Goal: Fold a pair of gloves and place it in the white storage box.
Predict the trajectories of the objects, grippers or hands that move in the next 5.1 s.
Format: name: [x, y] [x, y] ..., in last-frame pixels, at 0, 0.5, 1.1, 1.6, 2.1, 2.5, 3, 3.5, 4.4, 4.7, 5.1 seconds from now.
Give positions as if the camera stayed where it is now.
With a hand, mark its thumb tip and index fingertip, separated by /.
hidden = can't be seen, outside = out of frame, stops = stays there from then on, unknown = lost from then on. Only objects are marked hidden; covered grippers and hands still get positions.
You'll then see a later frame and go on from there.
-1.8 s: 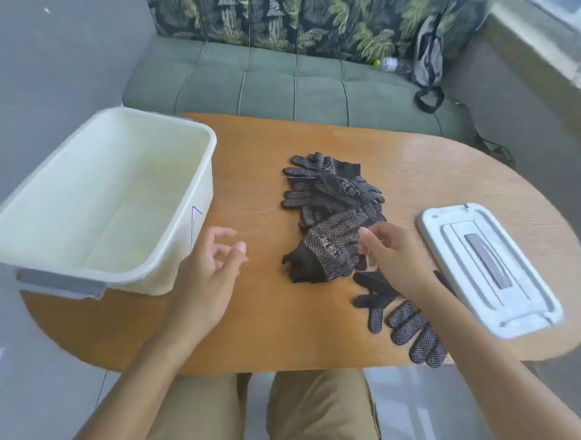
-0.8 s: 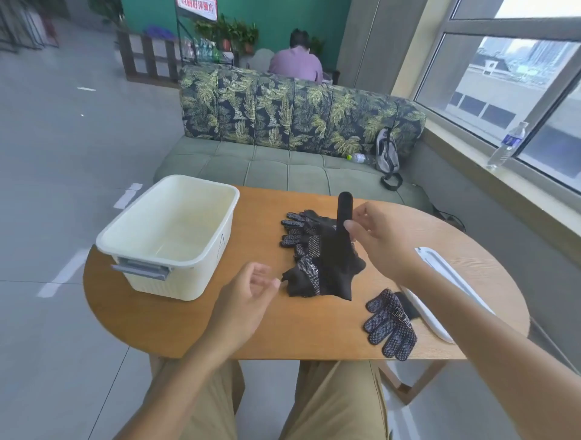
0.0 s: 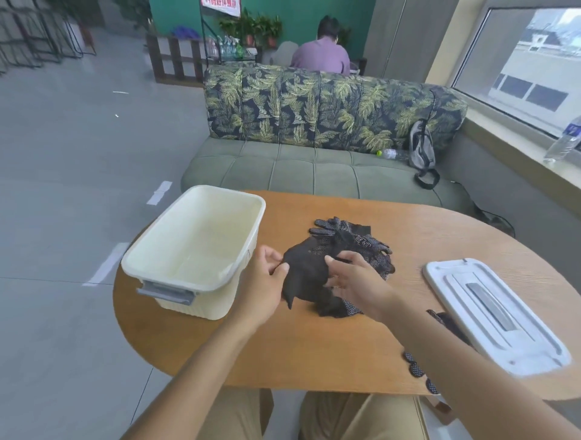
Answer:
black dotted glove: [307, 269] [292, 239] [275, 298] [275, 301] [275, 301] [275, 301] [275, 301] [275, 301] hidden hidden hidden
black dotted glove: [419, 361] [419, 361] [419, 361] [430, 346] [399, 311] [349, 278] [288, 246] [289, 229] [274, 300] stops
left hand: [282, 261]/[282, 260] [276, 245]/[288, 237] [268, 320]/[266, 306] [268, 324]/[285, 303] [285, 337]/[289, 316] [281, 336]/[291, 324] [261, 306]/[240, 268] [271, 324]/[274, 304] [278, 345]/[274, 334] [279, 348]/[272, 334] [277, 347]/[272, 325]
right hand: [324, 259]/[332, 256] [342, 261]/[337, 265] [380, 295]/[378, 295] [443, 324]/[439, 318] [408, 289]/[422, 278] [363, 246]/[354, 248] [306, 242]/[303, 233] [300, 214]/[311, 226] [292, 328]/[282, 319] [286, 319]/[278, 311] [290, 332]/[283, 326]

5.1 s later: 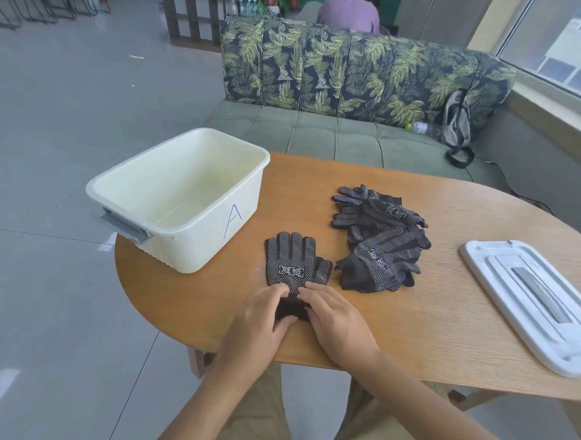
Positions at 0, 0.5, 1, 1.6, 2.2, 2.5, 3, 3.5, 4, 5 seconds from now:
left hand: [295, 319]/[290, 294] [288, 308]/[285, 307] [289, 319]/[284, 301] [282, 282]/[276, 271] [283, 287]/[282, 279] [283, 310]/[281, 284] [280, 288]/[277, 271] [282, 267]/[267, 270] [279, 268]/[277, 270] [281, 281]/[277, 270]
right hand: [310, 304]/[302, 297] [331, 322]/[312, 293] [312, 307]/[308, 298] [307, 284]/[312, 281] [311, 306]/[304, 286] [314, 296]/[308, 287] [305, 290]/[308, 281] [302, 269]/[313, 267] [306, 287]/[301, 273] [297, 291]/[302, 274]

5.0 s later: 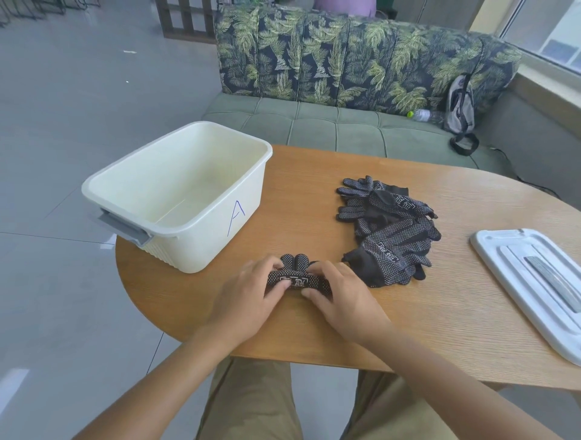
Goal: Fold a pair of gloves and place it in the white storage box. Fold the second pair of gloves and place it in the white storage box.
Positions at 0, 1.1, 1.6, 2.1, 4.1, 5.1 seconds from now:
black dotted glove: [297, 277] [297, 271] [284, 212] [180, 156] hidden hidden
left hand: [289, 279]/[283, 267] [290, 266]/[287, 255] [276, 207]/[277, 194] [170, 150]/[179, 138] [183, 241]/[180, 228] [335, 234]/[318, 240]
right hand: [305, 288]/[310, 271] [301, 267]/[303, 257] [293, 211]/[295, 198] [194, 153]/[206, 146] [200, 242]/[210, 231] [357, 258]/[359, 251]

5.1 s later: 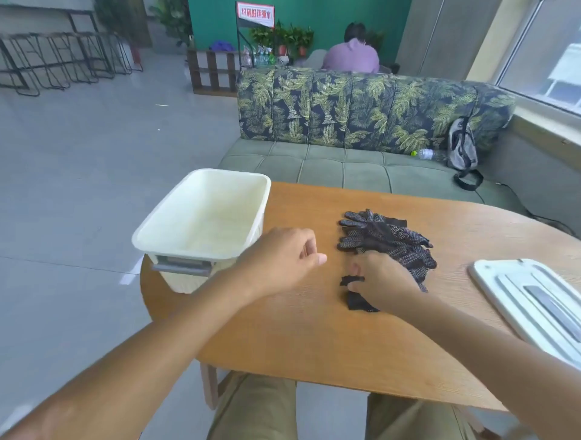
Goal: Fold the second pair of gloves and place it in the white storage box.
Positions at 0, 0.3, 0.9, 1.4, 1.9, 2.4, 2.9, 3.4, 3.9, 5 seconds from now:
black dotted glove: [399, 272] [397, 269] [398, 270] [385, 284] [395, 271] [329, 214] [321, 271] [310, 274] [310, 274] hidden
black dotted glove: [396, 235] [396, 235] [396, 235] [396, 235] [379, 232] [385, 232] [385, 234] [383, 230] [343, 196] [307, 272]
left hand: [326, 255]/[312, 261] [328, 283]/[315, 292] [338, 288]/[330, 293] [351, 292]/[348, 290] [365, 259]/[367, 256] [341, 163]/[345, 162] [329, 312]/[331, 302] [311, 316]/[309, 289] [308, 314]/[316, 290] [295, 313]/[299, 287]
right hand: [353, 282]/[355, 275] [353, 273]/[355, 272] [355, 274]/[352, 271] [393, 239]/[391, 242] [388, 227]/[377, 214] [396, 214]/[392, 214] [378, 243]/[376, 237] [389, 206]/[387, 210] [342, 165]/[348, 165] [321, 310]/[313, 300]

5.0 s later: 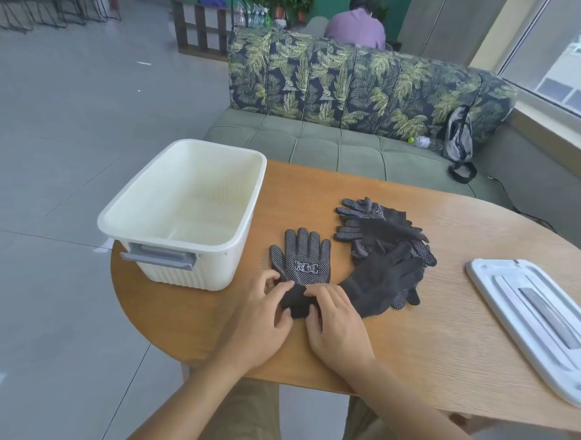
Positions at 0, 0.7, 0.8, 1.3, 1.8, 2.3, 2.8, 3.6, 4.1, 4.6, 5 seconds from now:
black dotted glove: [304, 268] [309, 267] [309, 270] [306, 275] [306, 272] [308, 271] [307, 271] [302, 271] [302, 269] [306, 260] [306, 249]
left hand: [287, 309]/[293, 281] [295, 297]/[292, 295] [296, 297]/[292, 296] [294, 310]/[292, 293] [291, 278]/[284, 279] [291, 280]/[284, 278] [294, 297]/[295, 277] [291, 270]/[283, 262] [283, 267]/[291, 267] [295, 261]/[290, 252] [296, 243]/[283, 247]
right hand: [315, 308]/[308, 296] [324, 317]/[308, 285] [324, 313]/[309, 287] [312, 303]/[314, 297] [312, 282]/[320, 282] [314, 288]/[315, 284] [319, 298]/[317, 291] [313, 269]/[322, 263] [323, 290]/[313, 269] [317, 271]/[316, 251] [307, 250]/[317, 246]

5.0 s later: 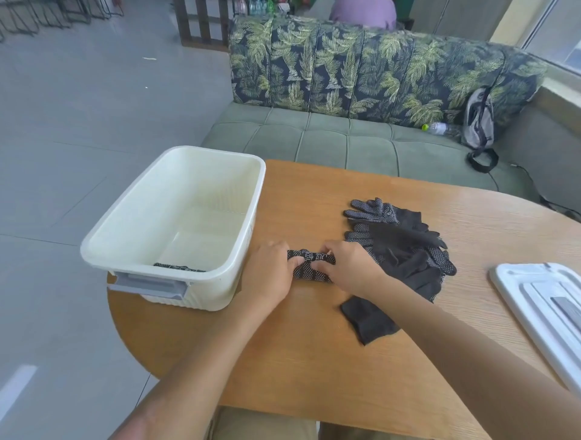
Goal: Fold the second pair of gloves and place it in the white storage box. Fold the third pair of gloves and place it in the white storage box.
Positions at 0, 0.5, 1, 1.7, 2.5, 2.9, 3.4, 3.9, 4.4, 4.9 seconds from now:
black dotted glove: [310, 264] [318, 265] [320, 269] [310, 205] [188, 230] [192, 257] [185, 256] stops
black dotted glove: [390, 302] [390, 302] [390, 302] [390, 302] [390, 302] [390, 302] [390, 302] [390, 302] [390, 302] [412, 307]
left hand: [301, 254]/[287, 259] [303, 256]/[301, 248] [294, 261]/[298, 258] [297, 185]/[297, 176] [187, 215]/[191, 216] [189, 245]/[196, 247] [192, 245]/[190, 234] [243, 209]/[235, 205] [363, 291]/[348, 292] [355, 297]/[349, 295]
right hand: [312, 261]/[323, 257] [310, 263]/[316, 250] [312, 260]/[314, 245] [313, 193]/[313, 178] [212, 217]/[223, 219] [208, 254]/[215, 249] [204, 239]/[213, 235] [270, 200]/[271, 203] [426, 263]/[420, 267] [453, 278]/[447, 278]

